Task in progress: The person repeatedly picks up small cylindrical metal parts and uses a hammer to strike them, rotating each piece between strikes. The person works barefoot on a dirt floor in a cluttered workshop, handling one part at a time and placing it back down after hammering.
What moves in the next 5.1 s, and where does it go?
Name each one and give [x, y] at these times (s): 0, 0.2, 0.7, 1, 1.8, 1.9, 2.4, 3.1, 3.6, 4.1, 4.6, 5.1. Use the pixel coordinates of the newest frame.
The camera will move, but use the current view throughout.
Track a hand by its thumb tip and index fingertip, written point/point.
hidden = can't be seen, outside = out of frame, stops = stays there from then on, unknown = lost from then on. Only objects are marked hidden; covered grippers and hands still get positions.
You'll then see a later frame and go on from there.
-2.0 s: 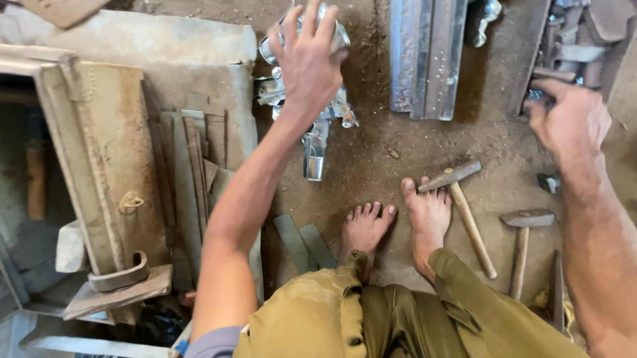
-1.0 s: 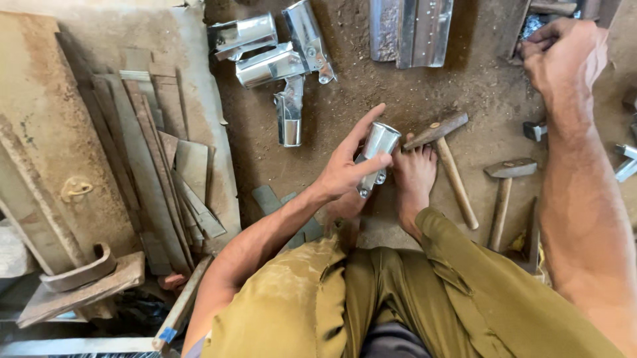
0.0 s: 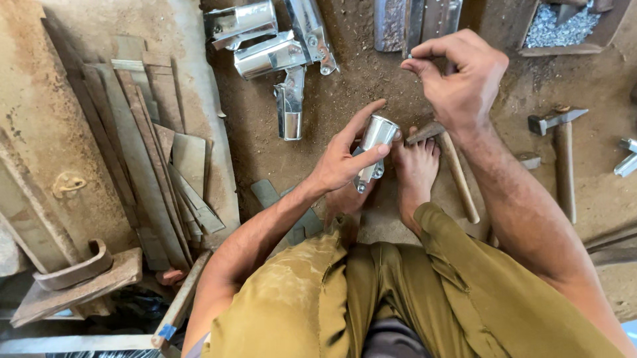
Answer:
shiny cylindrical metal part: [374, 149] [378, 148] [394, 143] [390, 137] [386, 131] [385, 127] [391, 85] [389, 79] [387, 74] [390, 71] [367, 110] [378, 111]
hammer with light wooden handle: [450, 159] [450, 159] [450, 159] [450, 159] [450, 159] [450, 159] [467, 151] [507, 177] [467, 109] [579, 164] [445, 161] [445, 161]
left hand: [385, 150]/[379, 99] [386, 159]/[373, 94] [376, 126]/[402, 96] [380, 125]/[395, 98] [391, 137]/[393, 93] [389, 131]/[390, 88] [395, 93]/[390, 45] [393, 87]/[391, 38] [396, 83]/[396, 30] [398, 81]/[400, 30] [375, 129]/[364, 83] [384, 117]/[385, 79]
right hand: [405, 60]/[418, 52] [405, 110]/[410, 90] [409, 137]/[411, 131] [401, 132]/[406, 120] [405, 132]/[413, 109] [422, 137]/[438, 110] [479, 193]/[495, 179] [482, 156]/[498, 149] [488, 154]/[510, 151] [409, 142]/[408, 130] [515, 115]/[519, 109] [545, 38]/[547, 33]

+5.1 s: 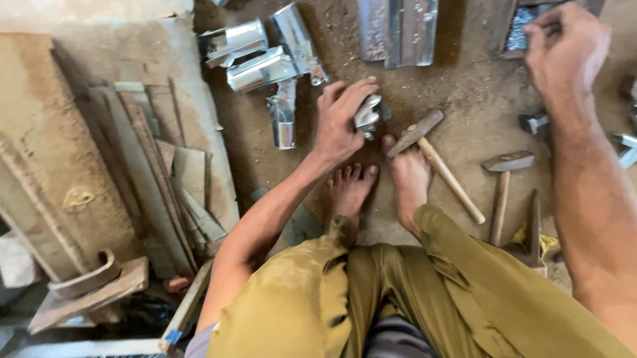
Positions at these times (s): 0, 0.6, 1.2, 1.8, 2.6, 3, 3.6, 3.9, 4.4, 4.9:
shiny cylindrical metal part: [369, 115] [369, 120] [371, 122] [370, 127] [359, 118] [355, 79] [358, 87] [359, 85] [361, 83] [363, 81]
hammer with light wooden handle: [436, 161] [436, 161] [436, 161] [436, 161] [427, 149] [455, 152] [474, 115] [459, 105] [468, 132] [475, 114]
left hand: [376, 121]/[374, 85] [376, 119]/[374, 93] [386, 135]/[377, 95] [371, 117]/[386, 88] [377, 116]/[379, 89] [368, 84]/[362, 65] [367, 92]/[366, 72] [365, 88]/[365, 71] [366, 84]/[365, 68] [366, 86]/[366, 65]
right hand: [533, 35]/[533, 30] [557, 39]/[551, 27] [400, 56]/[396, 48] [378, 124]/[375, 101] [424, 146]/[439, 124] [466, 186]/[478, 169] [477, 152]/[491, 147] [473, 148]/[490, 145] [467, 148]/[482, 142] [479, 144]/[499, 139]

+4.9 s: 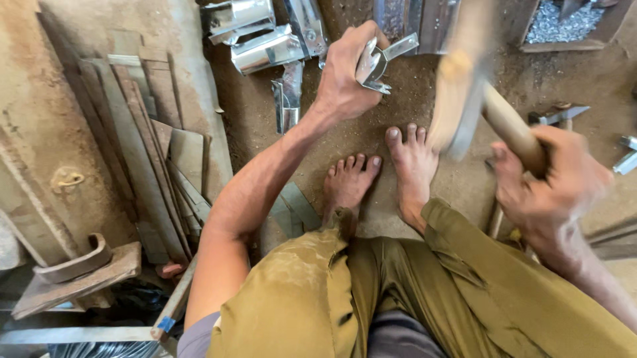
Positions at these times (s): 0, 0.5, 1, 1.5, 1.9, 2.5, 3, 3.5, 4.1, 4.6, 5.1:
shiny cylindrical metal part: [374, 66] [375, 57] [357, 28] [401, 9] [402, 8] [401, 8] [384, 18] [387, 85] [384, 85] hidden hidden
hammer with light wooden handle: [493, 107] [462, 94] [525, 119] [528, 58] [516, 47] [513, 78] [532, 101] [477, 83] [482, 120] [436, 158] [444, 164]
left hand: [377, 72]/[379, 49] [379, 76]/[383, 45] [374, 54]/outside [406, 35]/outside [403, 33]/outside [407, 35]/outside [393, 58]/[385, 12] [387, 45]/[412, 50] [381, 37]/[413, 52] unknown
right hand: [493, 139]/[514, 135] [468, 128]/[486, 132] [501, 165]/[511, 148] [516, 115]/[535, 68] [511, 101]/[528, 54] [503, 113]/[517, 73] [510, 130]/[531, 97] [477, 135]/[490, 95] [480, 142]/[497, 113] [464, 150]/[471, 142] [544, 31]/[540, 23]

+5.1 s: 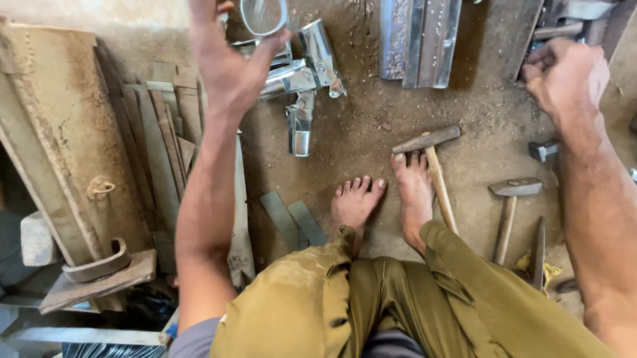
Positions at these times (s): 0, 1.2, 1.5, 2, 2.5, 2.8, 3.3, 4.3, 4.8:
shiny cylindrical metal part: [264, 15] [381, 159] [396, 173] [397, 149] [399, 146] [394, 150] [394, 117] [394, 102] [391, 99]
hammer with light wooden handle: [436, 169] [436, 169] [436, 169] [436, 169] [436, 169] [436, 169] [444, 168] [491, 147] [461, 135]
left hand: [279, 32]/outside [388, 163]/[379, 110] [392, 154]/[405, 135] [387, 137]/[404, 105] [384, 135]/[405, 108] [397, 151]/[401, 110] [396, 119]/[394, 77] [399, 108]/[399, 68] [399, 104]/[398, 63]
right hand: [539, 69]/[535, 61] [407, 105]/[420, 91] [411, 163]/[409, 158] [408, 145]/[415, 140] [412, 137]/[413, 127] [409, 143]/[415, 127] [459, 207]/[469, 202] [495, 180]/[500, 171] [486, 183]/[506, 183]

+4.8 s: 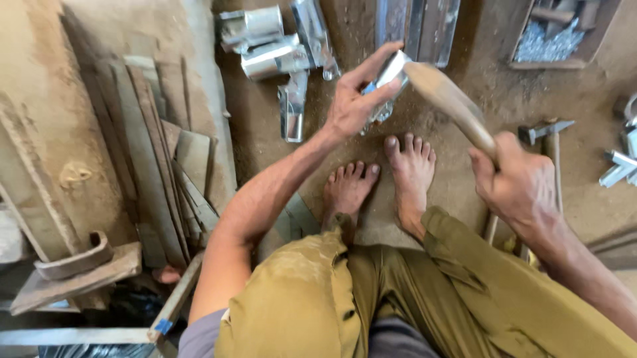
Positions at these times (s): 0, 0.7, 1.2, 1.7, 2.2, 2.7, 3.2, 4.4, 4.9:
shiny cylindrical metal part: [388, 81] [391, 77] [394, 76] [365, 118] [385, 118] [379, 114] [379, 118] [374, 116] [372, 67]
hammer with light wooden handle: [464, 115] [475, 114] [543, 158] [449, 159] [449, 159] [449, 159] [449, 159] [449, 159] [439, 162]
left hand: [397, 86]/[396, 42] [396, 83]/[396, 40] [398, 81]/[399, 39] [370, 136]/[364, 102] [382, 120]/[393, 84] [379, 112]/[388, 86] [372, 123]/[385, 96] [391, 116]/[391, 88] [381, 72]/[381, 51]
right hand: [482, 166]/[501, 166] [487, 156]/[507, 152] [470, 150]/[488, 149] [526, 91]/[532, 89] [525, 54]/[522, 50] [517, 53]/[516, 48] [413, 64]/[415, 50] [387, 96]/[387, 83] [449, 191]/[462, 181]

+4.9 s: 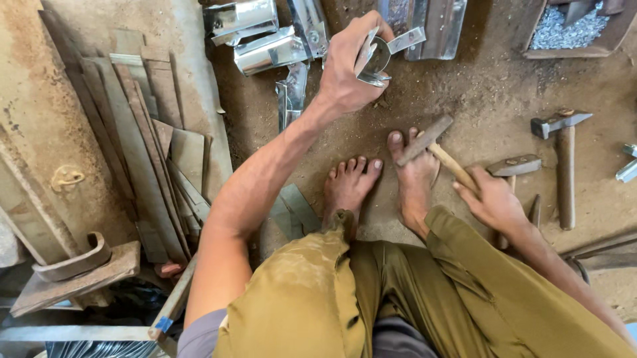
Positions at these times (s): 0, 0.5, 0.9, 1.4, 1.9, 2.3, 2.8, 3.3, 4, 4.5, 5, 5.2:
shiny cylindrical metal part: [374, 58] [371, 75] [373, 70] [375, 67] [375, 61] [374, 61] [330, 15] [403, 3] [404, 6] [403, 6] hidden hidden
hammer with light wooden handle: [446, 160] [501, 119] [478, 114] [502, 135] [474, 97] [582, 211] [491, 150] [529, 71] [527, 45] [491, 70] [435, 152] [435, 152]
left hand: [385, 63]/[384, 40] [381, 82]/[380, 60] [380, 74]/[380, 56] [378, 74]/[379, 53] [376, 71]/[379, 53] [380, 72]/[381, 50] [357, 38]/[355, 15] [419, 39]/outside stops
right hand: [456, 187]/[470, 175] [500, 158]/[515, 152] [482, 152]/[498, 147] [490, 154]/[499, 143] [484, 148]/[503, 146] [465, 155]/[486, 139] [490, 179]/[497, 176] [527, 124]/[552, 76] [525, 104]/[542, 54] [506, 133]/[522, 100] [520, 105]/[525, 101] [557, 37]/[561, 24]

